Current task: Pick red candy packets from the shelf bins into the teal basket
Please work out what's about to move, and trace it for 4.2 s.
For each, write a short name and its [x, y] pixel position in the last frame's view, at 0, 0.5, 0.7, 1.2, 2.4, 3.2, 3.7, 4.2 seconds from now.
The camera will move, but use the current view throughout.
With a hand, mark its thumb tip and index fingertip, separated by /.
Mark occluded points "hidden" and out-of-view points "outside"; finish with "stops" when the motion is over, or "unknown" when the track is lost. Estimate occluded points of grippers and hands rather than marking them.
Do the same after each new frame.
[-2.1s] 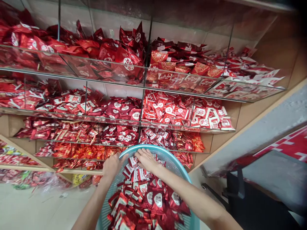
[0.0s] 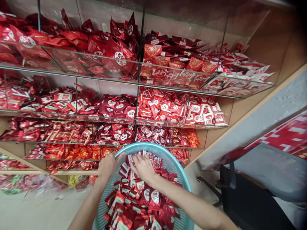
handful of small red-and-white candy packets: hidden hidden hidden [161, 133] [148, 166] hidden hidden hidden
right hand: [132, 162]/[133, 160] [162, 134]/[160, 129] [160, 133]/[159, 129] [161, 133]/[160, 132] [145, 161]/[148, 161] [140, 173]/[142, 165] [139, 171]/[142, 164] [151, 135]/[152, 131]

